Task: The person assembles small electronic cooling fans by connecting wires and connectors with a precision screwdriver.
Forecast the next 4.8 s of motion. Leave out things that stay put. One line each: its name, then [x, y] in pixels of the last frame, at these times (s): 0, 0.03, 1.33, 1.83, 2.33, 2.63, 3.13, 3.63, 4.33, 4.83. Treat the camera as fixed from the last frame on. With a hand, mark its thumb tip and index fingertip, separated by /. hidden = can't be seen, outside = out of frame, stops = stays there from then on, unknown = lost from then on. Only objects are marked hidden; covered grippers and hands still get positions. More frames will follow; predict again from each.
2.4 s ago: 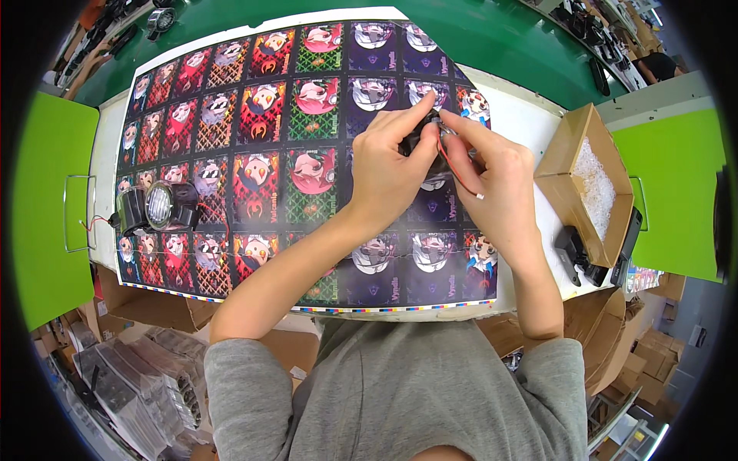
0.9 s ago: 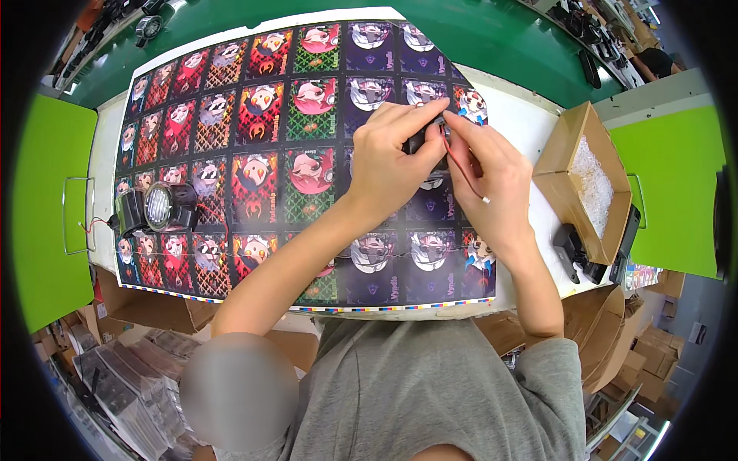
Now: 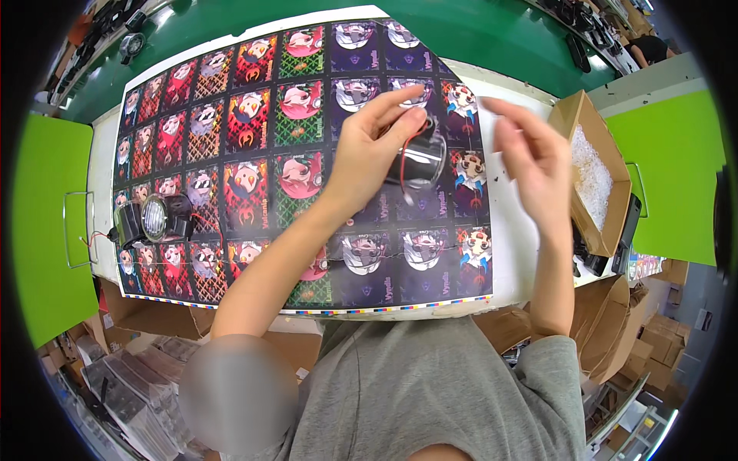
black round fan unit with red wires: [417, 159] [418, 161] [439, 187] [412, 187] [404, 171] [426, 160] [448, 133] [458, 129] [468, 142] [459, 144]
thin precision screwdriver: hidden hidden hidden [520, 86] [503, 69] hidden hidden hidden hidden hidden
left hand: [422, 119]/[428, 102] [421, 121]/[426, 104] [446, 128]/[453, 124] [443, 125]/[448, 120] [417, 84]/[432, 74] [422, 168]/[447, 128] [452, 155]/[465, 117] [467, 169]/[471, 106] [427, 115]/[434, 89] [442, 115]/[445, 100]
right hand: [501, 129]/[486, 111] [522, 124]/[509, 106] [597, 133]/[590, 127] [474, 95]/[461, 77] [465, 80]/[459, 75] [460, 49]/[455, 46] [502, 88]/[493, 83] [525, 64]/[514, 65] [457, 111]/[451, 104] [456, 115]/[455, 106]

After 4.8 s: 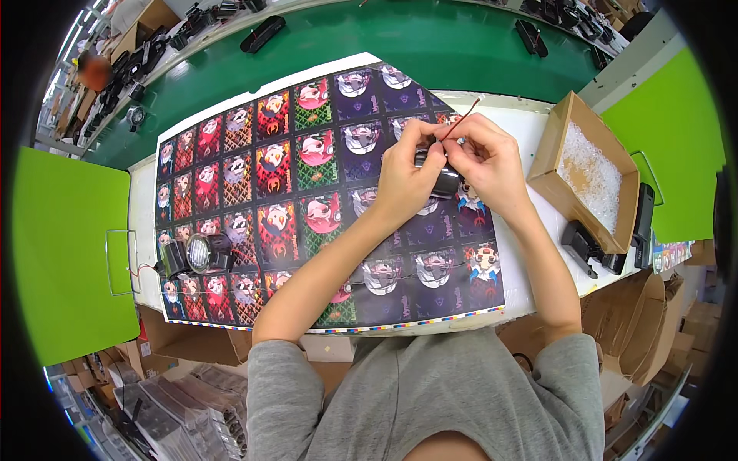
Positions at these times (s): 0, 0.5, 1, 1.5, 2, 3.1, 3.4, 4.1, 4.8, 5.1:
black round fan unit with red wires: [441, 173] [440, 173] [441, 174] [315, 63] [260, 62] stops
black round fan unit with red wires: [174, 259] [174, 259] [174, 259] [174, 259] [169, 259] [371, 170] [372, 167] hidden hidden [402, 149]
left hand: [438, 146]/[439, 132] [437, 141]/[438, 131] [435, 134]/[437, 134] [299, 51]/[276, 58] [221, 278]/[188, 229] [433, 138]/[428, 134] [448, 139]/[444, 134] [446, 143]/[444, 137] [447, 132]/[450, 119] [429, 92]/[440, 93]
right hand: [448, 145]/[447, 136] [450, 149]/[455, 140] [451, 144]/[449, 136] [565, 140]/[565, 130] [573, 185]/[577, 181] [505, 162]/[508, 149] [469, 145]/[474, 127] [471, 147]/[477, 92] [466, 125]/[466, 112] [450, 65]/[454, 58]

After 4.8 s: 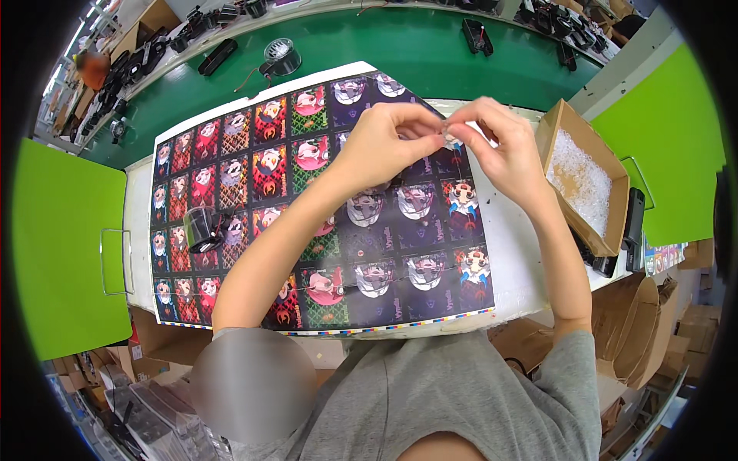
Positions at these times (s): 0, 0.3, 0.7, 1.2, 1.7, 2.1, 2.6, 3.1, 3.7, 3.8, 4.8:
black round fan unit with red wires: hidden [394, 155] [430, 168] [448, 191] [445, 191] [447, 195] stops
left hand: [439, 140]/[442, 127] [422, 101]/[433, 102] [442, 148]/[441, 144] [454, 167]/[458, 150] [448, 176]/[446, 152] [451, 180]/[445, 161] [455, 179]/[451, 164] [450, 173]/[448, 160] [450, 169]/[450, 162] [448, 169]/[456, 161] [456, 144]/[459, 143]
right hand: [457, 133]/[457, 120] [442, 75]/[447, 68] [451, 81]/[453, 77] [498, 137]/[497, 123] [471, 164]/[488, 115] [468, 172]/[465, 168] [461, 178]/[463, 167] [462, 178]/[466, 168] [467, 172]/[474, 171] [473, 178]/[473, 166] [573, 174]/[577, 171]

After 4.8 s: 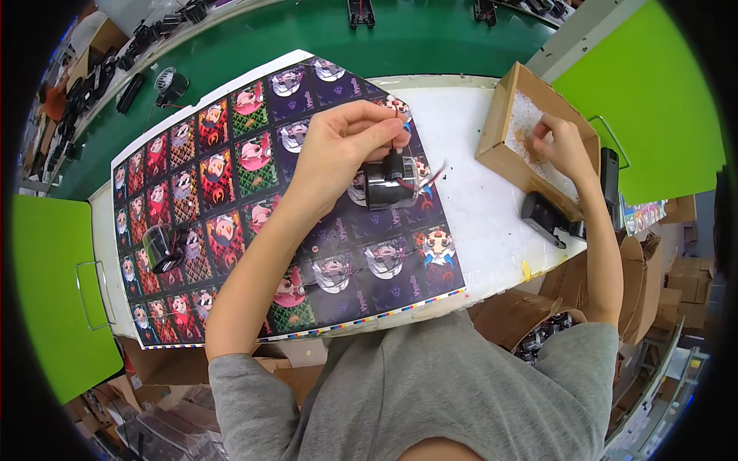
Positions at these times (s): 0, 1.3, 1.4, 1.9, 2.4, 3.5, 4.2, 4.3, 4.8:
black round fan unit with red wires: [387, 182] [383, 194] [381, 192] [402, 189] [371, 182] [391, 196] stops
left hand: [397, 120]/[402, 118] [413, 140]/[386, 103] [407, 127]/[397, 103] [415, 160]/[413, 156] [392, 162]/[378, 155] [390, 165]/[391, 147] [395, 164]/[394, 146] [398, 166]/[395, 149] [398, 171]/[393, 152]
right hand: [536, 138]/[540, 134] [422, 128]/[413, 114] [417, 128]/[414, 120] [425, 105]/[419, 97] [389, 115]/[384, 120] [405, 156]/[399, 148] [409, 160]/[400, 150] [412, 158]/[402, 146] [412, 166]/[408, 155]

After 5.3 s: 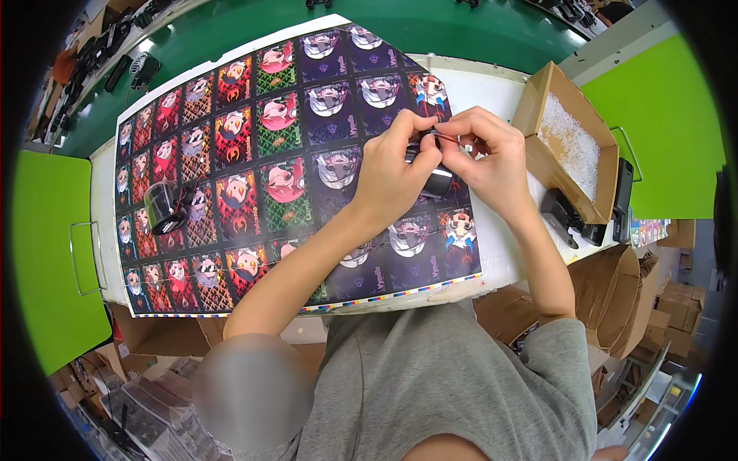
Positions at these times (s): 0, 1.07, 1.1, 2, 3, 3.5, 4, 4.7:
black round fan unit with red wires: [432, 172] [431, 174] [430, 175] [427, 169] outside stops
black round fan unit with red wires: [166, 206] [166, 206] [166, 206] [166, 206] [168, 212] [168, 214] [165, 211] [300, 140]
left hand: [431, 141]/[428, 125] [429, 139]/[431, 130] [429, 138]/[431, 131] [428, 122]/[426, 132] [198, 173]/[156, 126] [210, 219]/[140, 198] [199, 206]/[195, 196] [323, 62]/[325, 62]
right hand: [443, 142]/[445, 132] [450, 144]/[453, 132] [449, 145]/[452, 133] [502, 143]/[491, 118] [573, 137]/[574, 129] [554, 152]/[556, 149] [564, 141]/[567, 140] [466, 65]/[460, 48]

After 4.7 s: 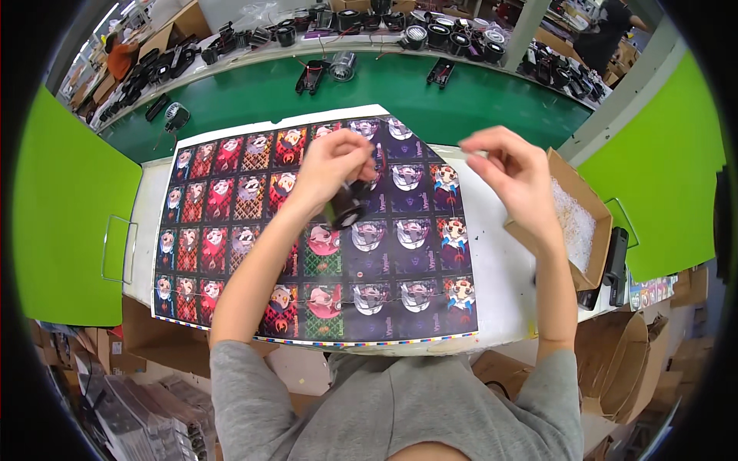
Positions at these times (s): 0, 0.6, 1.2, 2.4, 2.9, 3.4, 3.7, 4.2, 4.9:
black round fan unit with red wires: [344, 207] [365, 201] [365, 201] [383, 204] [385, 206] [388, 208] [390, 212] stops
left hand: [367, 149]/[368, 149] [401, 153]/[400, 152] [402, 151]/[397, 138] [371, 174]/[384, 168] [382, 179]/[384, 172] [387, 186]/[385, 178] [389, 194]/[388, 184] [392, 190]/[387, 177] [394, 185]/[389, 178]
right hand: [470, 162]/[467, 148] [413, 140]/[408, 130] [420, 143]/[411, 124] [398, 170]/[391, 162] [394, 179]/[389, 170] [399, 184]/[393, 175] [408, 194]/[402, 180] [404, 188]/[399, 179] [406, 186]/[406, 178]

